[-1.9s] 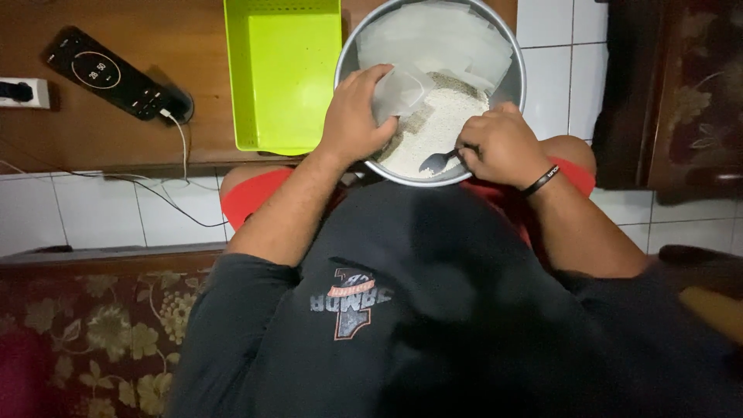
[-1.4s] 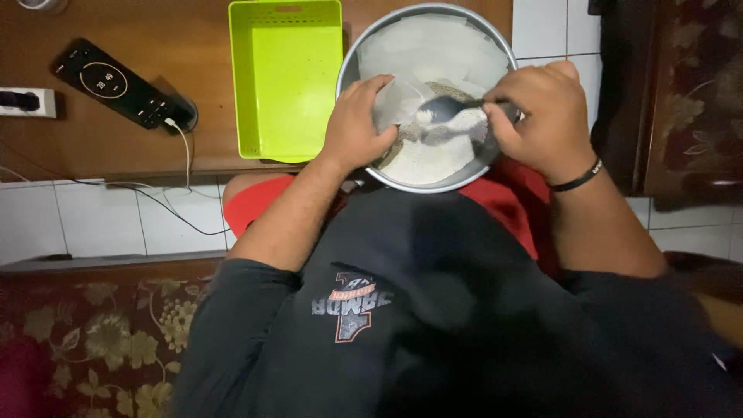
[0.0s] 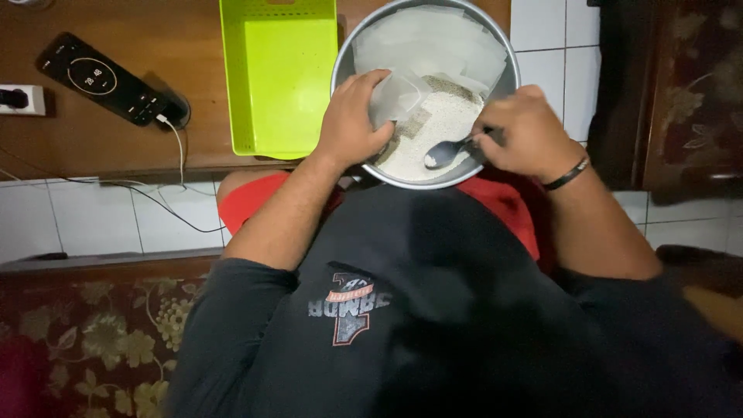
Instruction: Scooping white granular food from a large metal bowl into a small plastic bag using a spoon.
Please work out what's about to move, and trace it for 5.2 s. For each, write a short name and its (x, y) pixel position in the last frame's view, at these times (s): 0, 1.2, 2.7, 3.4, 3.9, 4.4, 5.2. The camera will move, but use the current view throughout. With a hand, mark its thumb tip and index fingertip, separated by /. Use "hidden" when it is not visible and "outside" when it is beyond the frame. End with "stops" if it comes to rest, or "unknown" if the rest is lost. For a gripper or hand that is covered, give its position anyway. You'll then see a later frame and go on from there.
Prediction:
black plastic spoon: (456, 147) (443, 131) (458, 125) (461, 124) (455, 73) (439, 141) (442, 79)
right hand: (480, 136)/(476, 137) (464, 129)/(467, 132) (484, 121)/(486, 118) (483, 115)/(490, 116) (491, 82)/(487, 83) (459, 136)/(462, 139) (476, 84)/(471, 86)

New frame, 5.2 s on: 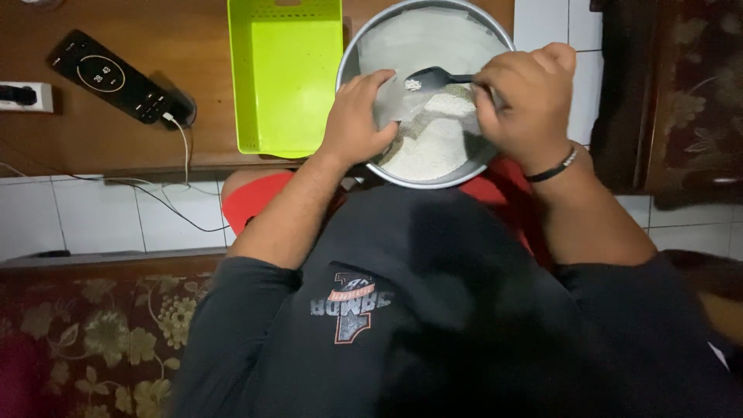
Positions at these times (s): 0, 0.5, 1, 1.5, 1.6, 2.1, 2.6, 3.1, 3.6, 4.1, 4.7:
black plastic spoon: (448, 79) (467, 108) (444, 161) (459, 99) (450, 83) (466, 105) (439, 157) (462, 120) (470, 75) (430, 148) (454, 145)
right hand: (482, 84)/(477, 86) (498, 107)/(498, 107) (462, 150)/(464, 153) (490, 98)/(493, 101) (482, 90)/(480, 89) (493, 108)/(497, 111) (459, 148)/(460, 152) (491, 115)/(491, 121) (503, 85)/(502, 86) (447, 146)/(450, 146) (478, 137)/(481, 134)

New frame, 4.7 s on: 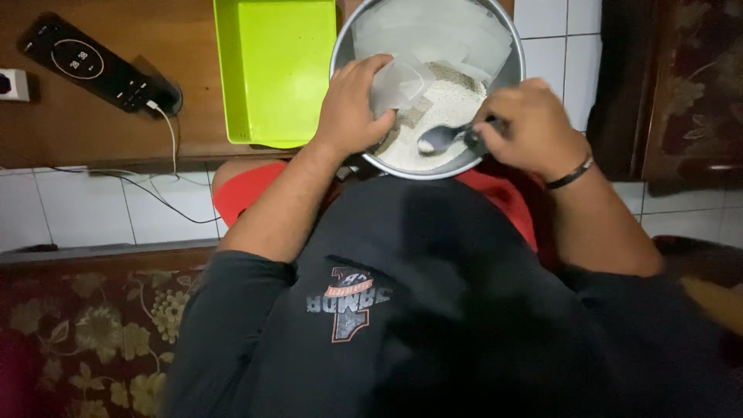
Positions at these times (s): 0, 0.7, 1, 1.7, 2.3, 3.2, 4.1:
black plastic spoon: (453, 135) (485, 69) (449, 127) (464, 101) (495, 59) (481, 115) (456, 134)
right hand: (478, 126)/(481, 123) (521, 72)/(524, 74) (474, 121)/(474, 123) (491, 96)/(495, 98) (525, 66)/(528, 61) (506, 111)/(508, 118) (475, 127)/(474, 130)

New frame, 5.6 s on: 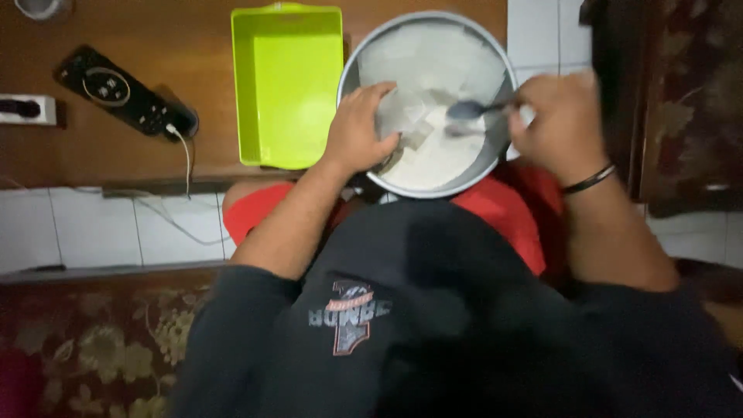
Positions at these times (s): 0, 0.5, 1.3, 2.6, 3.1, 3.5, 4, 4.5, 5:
black plastic spoon: (483, 109) (441, 118) (463, 94) (459, 135) (438, 91) (471, 106) (425, 150) (458, 126) (439, 93)
right hand: (514, 113)/(521, 110) (462, 118)/(466, 120) (490, 95)/(496, 97) (480, 130)/(482, 126) (468, 93)/(463, 95) (497, 110)/(506, 107) (443, 145)/(449, 148) (484, 121)/(488, 122) (471, 106)/(467, 103)

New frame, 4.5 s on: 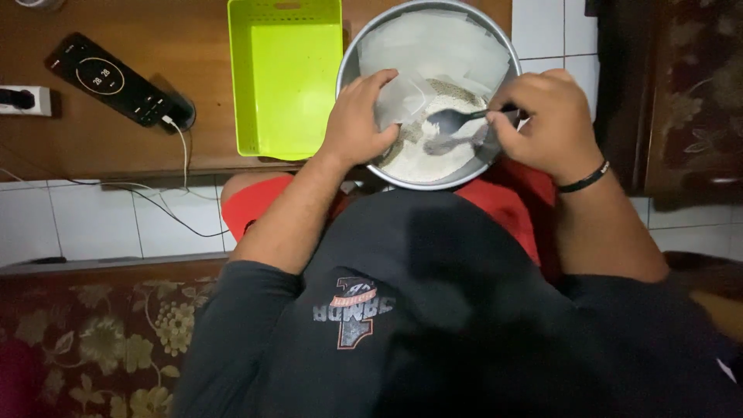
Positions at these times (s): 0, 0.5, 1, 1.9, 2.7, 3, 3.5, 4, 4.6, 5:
black plastic spoon: (464, 118) (445, 84) (456, 130) (452, 82) (444, 145) (443, 160) (463, 92) (483, 78) (445, 155) (460, 132)
right hand: (492, 114)/(496, 114) (479, 98)/(474, 95) (478, 129)/(482, 131) (482, 88)/(483, 88) (465, 139)/(468, 141) (461, 149)/(460, 152) (491, 93)/(499, 92) (512, 86)/(516, 88) (464, 149)/(464, 150) (490, 128)/(492, 123)

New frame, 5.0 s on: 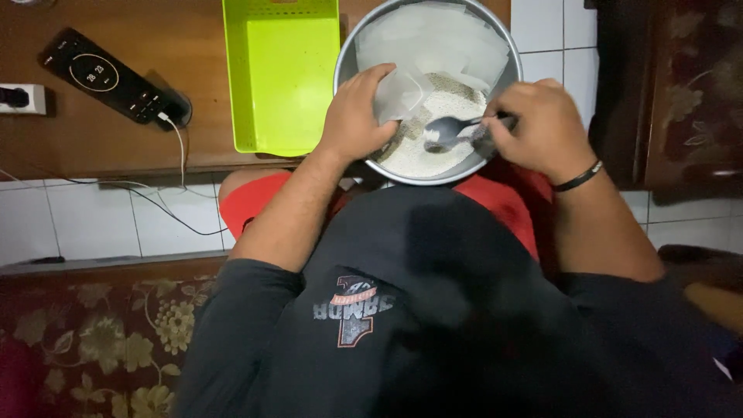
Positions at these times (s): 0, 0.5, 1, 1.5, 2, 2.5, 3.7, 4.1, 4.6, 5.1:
black plastic spoon: (460, 127) (445, 83) (468, 125) (454, 140) (450, 72) (470, 87) (479, 83) (436, 81) (464, 109) (453, 126)
right hand: (490, 123)/(492, 117) (476, 95)/(472, 93) (497, 125)/(501, 128) (476, 134)/(478, 131) (479, 77)/(482, 75) (493, 95)/(497, 91) (508, 85)/(518, 84) (466, 77)/(466, 89) (488, 114)/(493, 112) (484, 122)/(481, 122)

